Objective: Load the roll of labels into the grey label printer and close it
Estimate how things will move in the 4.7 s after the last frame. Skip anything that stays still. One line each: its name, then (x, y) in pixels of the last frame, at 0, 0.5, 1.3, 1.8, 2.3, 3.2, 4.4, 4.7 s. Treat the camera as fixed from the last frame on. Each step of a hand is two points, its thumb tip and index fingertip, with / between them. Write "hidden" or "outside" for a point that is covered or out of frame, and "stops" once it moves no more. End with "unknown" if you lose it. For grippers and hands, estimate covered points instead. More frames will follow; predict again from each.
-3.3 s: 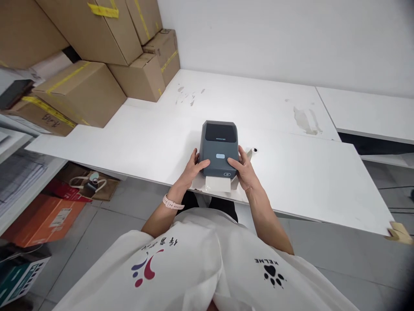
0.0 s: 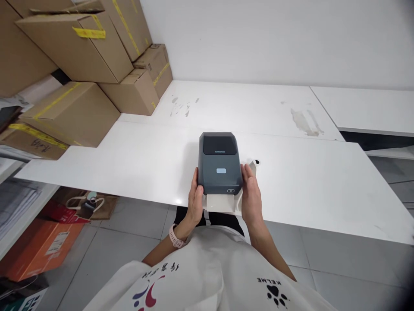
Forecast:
grey label printer: (220, 162) (224, 157) (220, 144) stops
large white label roll: hidden hidden (218, 154) (254, 145) (245, 141) stops
small white label roll: (257, 163) (257, 163) (257, 163) (257, 163) (257, 163) (219, 153) (215, 161) (216, 161)
left hand: (199, 184)/(196, 168) (193, 165)/(196, 149) (205, 165)/(208, 149) (203, 163)/(206, 145) (204, 164)/(207, 146) (205, 164)/(206, 146) (209, 159)/(203, 146) (210, 160)/(202, 146)
right hand: (252, 178)/(248, 163) (262, 162)/(253, 143) (213, 162)/(208, 148) (245, 160)/(241, 131) (240, 148)/(244, 133) (219, 156)/(215, 150) (210, 187)/(208, 175) (213, 190)/(209, 181)

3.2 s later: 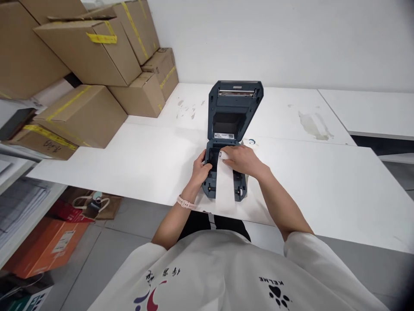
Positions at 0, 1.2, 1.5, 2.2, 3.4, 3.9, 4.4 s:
grey label printer: (226, 147) (224, 149) (225, 148) (226, 147) (226, 165) stops
small white label roll: (226, 155) (222, 164) (223, 164) (223, 164) hidden hidden hidden
left hand: (211, 166)/(212, 149) (215, 162)/(209, 148) (217, 162)/(208, 148) (217, 163)/(208, 148) (222, 170)/(221, 157) (224, 201)/(220, 214) (207, 193)/(210, 212)
right hand: (225, 159)/(221, 153) (217, 191)/(214, 178) (220, 194)/(216, 184) (276, 96)/(272, 75) (235, 176)/(226, 168) (232, 181)/(228, 176) (228, 190)/(229, 174)

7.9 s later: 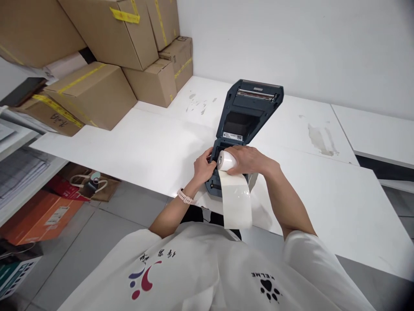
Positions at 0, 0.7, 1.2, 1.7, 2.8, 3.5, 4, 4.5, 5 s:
grey label printer: (232, 149) (232, 149) (233, 157) (233, 166) (233, 167) (233, 167) (234, 166) (236, 150) (233, 148)
left hand: (213, 163)/(216, 147) (214, 163)/(216, 147) (211, 161)/(209, 154) (217, 174)/(209, 161) (225, 207)/(216, 216) (204, 186)/(206, 174) (203, 183)/(207, 166) (216, 164)/(216, 147) (215, 165)/(216, 147)
right hand: (230, 170)/(226, 156) (262, 126)/(259, 114) (282, 139)/(262, 124) (242, 184)/(236, 168) (240, 185)/(233, 177) (242, 196)/(254, 177) (251, 197)/(258, 176) (258, 130)/(287, 107) (220, 164)/(221, 147)

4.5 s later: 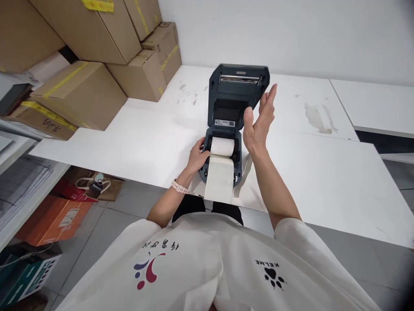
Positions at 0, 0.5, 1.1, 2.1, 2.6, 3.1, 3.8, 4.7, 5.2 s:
grey label printer: (226, 136) (225, 134) (222, 136) (224, 135) (224, 134) (224, 135) (223, 135) (223, 155) (224, 155)
large white label roll: (223, 147) (222, 145) hidden (254, 128) stops
small white label roll: (254, 152) (254, 152) (254, 152) (251, 154) (220, 149) (219, 151) (220, 150) hidden hidden
left hand: (209, 153)/(208, 136) (208, 154)/(208, 136) (209, 153)/(207, 136) (209, 154)/(208, 136) (209, 153)/(208, 136) (211, 152)/(208, 136) (215, 150)/(207, 137) (195, 163)/(198, 156) (213, 169)/(207, 159)
right hand: (244, 112)/(271, 84) (213, 152)/(213, 135) (264, 122)/(266, 100) (250, 160)/(248, 150) (221, 150)/(215, 145) (213, 190)/(211, 170) (212, 193)/(212, 168) (235, 163)/(228, 152) (235, 167)/(225, 160)

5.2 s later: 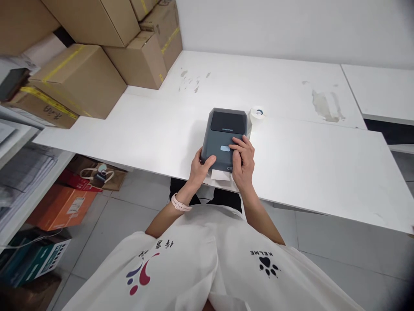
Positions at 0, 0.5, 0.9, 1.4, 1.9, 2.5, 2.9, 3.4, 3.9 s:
grey label printer: (226, 141) (226, 143) (226, 141) (225, 141) (225, 140) (225, 141) (226, 139) (227, 124) (228, 122)
left hand: (214, 154)/(208, 146) (209, 175)/(212, 180) (222, 178)/(222, 184) (222, 177)/(222, 182) (221, 177)/(221, 185) (222, 177)/(221, 184) (214, 175)/(217, 183) (214, 139)/(207, 127) (207, 140)/(208, 120)
right hand: (237, 152)/(227, 145) (238, 152)/(228, 149) (236, 153)/(227, 150) (234, 153)/(226, 149) (234, 155)/(224, 149) (230, 155)/(224, 150) (240, 150)/(249, 121) (272, 36)/(288, 5) (216, 141)/(214, 142)

